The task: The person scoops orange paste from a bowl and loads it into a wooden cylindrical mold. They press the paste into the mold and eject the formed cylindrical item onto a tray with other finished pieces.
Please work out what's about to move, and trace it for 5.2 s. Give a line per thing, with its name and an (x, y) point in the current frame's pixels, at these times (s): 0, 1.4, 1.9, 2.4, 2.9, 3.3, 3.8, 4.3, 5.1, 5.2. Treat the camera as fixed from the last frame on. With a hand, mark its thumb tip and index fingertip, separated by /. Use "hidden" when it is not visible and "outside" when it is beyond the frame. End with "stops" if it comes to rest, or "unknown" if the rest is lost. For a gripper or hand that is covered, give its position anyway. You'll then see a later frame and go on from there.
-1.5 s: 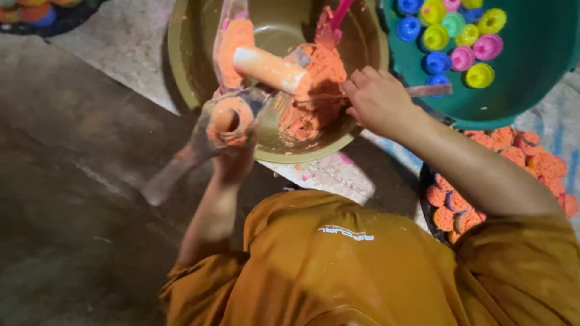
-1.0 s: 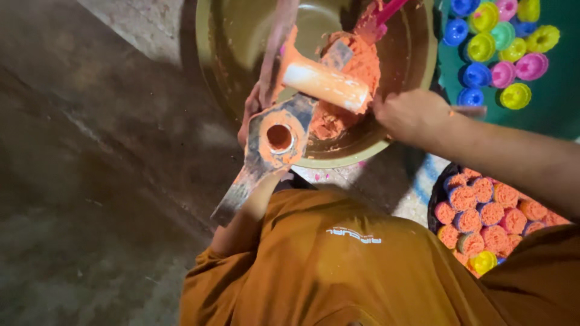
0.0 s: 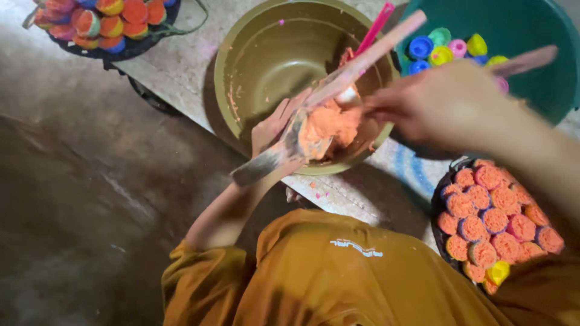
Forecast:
wooden hand press with brass cylinder: (308, 127) (310, 121) (299, 128) (278, 103) (297, 94) (265, 67) (449, 210) (511, 307) (519, 296) (512, 291)
thin wooden spatula: (435, 92) (438, 140) (456, 159) (449, 149) (372, 142) (367, 144) (430, 124) stops
left hand: (312, 139)/(305, 98) (306, 117)/(283, 75) (301, 135)/(294, 101) (283, 108)/(272, 77) (303, 94)/(288, 60) (287, 76)/(253, 48) (398, 233)/(407, 218) (485, 315)/(494, 291) (493, 203)/(505, 218) (482, 198)/(491, 211)
right hand: (392, 126)/(379, 118) (401, 144)/(386, 133) (418, 166)/(411, 153) (409, 153)/(404, 134) (373, 152)/(368, 140) (372, 156)/(367, 144) outside/(536, 133) outside outside outside

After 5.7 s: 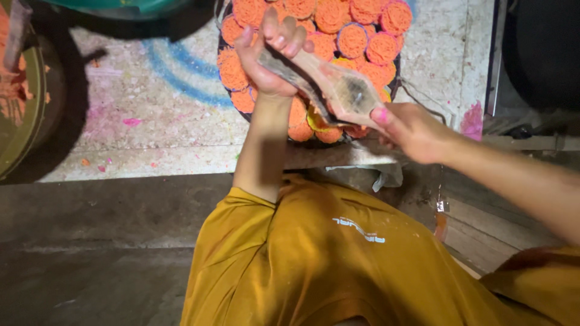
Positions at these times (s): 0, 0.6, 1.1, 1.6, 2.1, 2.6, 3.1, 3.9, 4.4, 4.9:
wooden hand press with brass cylinder: (343, 94) (347, 92) (353, 90) (362, 79) (373, 92) (367, 74) (366, 76) (397, 59) (465, 131) (470, 126)
left hand: (246, 30)/(267, 39) (253, 20)/(272, 30) (263, 16)/(280, 24) (303, 71)/(323, 84) (299, 40)/(328, 22) (281, 16)/(302, 33) (283, 19)/(302, 39) (331, 94)/(330, 56) (341, 116)/(348, 104) (375, 130)/(392, 110)
right hand: (378, 111)/(380, 134) (381, 105)/(386, 136) (388, 99)/(396, 135) (402, 102)/(393, 128) (418, 97)/(403, 139) (402, 76)/(412, 109) (399, 81)/(409, 105) (434, 83)/(414, 105) (472, 166)/(427, 151) (460, 166)/(410, 181)

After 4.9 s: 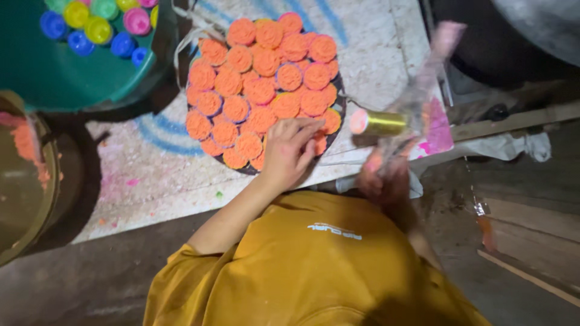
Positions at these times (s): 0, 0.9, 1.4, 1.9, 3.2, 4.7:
wooden hand press with brass cylinder: (410, 116) (172, 250) outside outside (36, 211) (3, 252)
thin wooden spatula: (36, 145) (36, 145) (36, 145) (36, 145) (36, 145) (3, 92)
left hand: (314, 143)/(322, 123) (177, 246)/(175, 217) outside outside (68, 235)/(65, 230) (33, 233)/(8, 241)
right hand: (414, 155)/(375, 181) (208, 238)/(222, 207) outside/(68, 320) outside outside outside

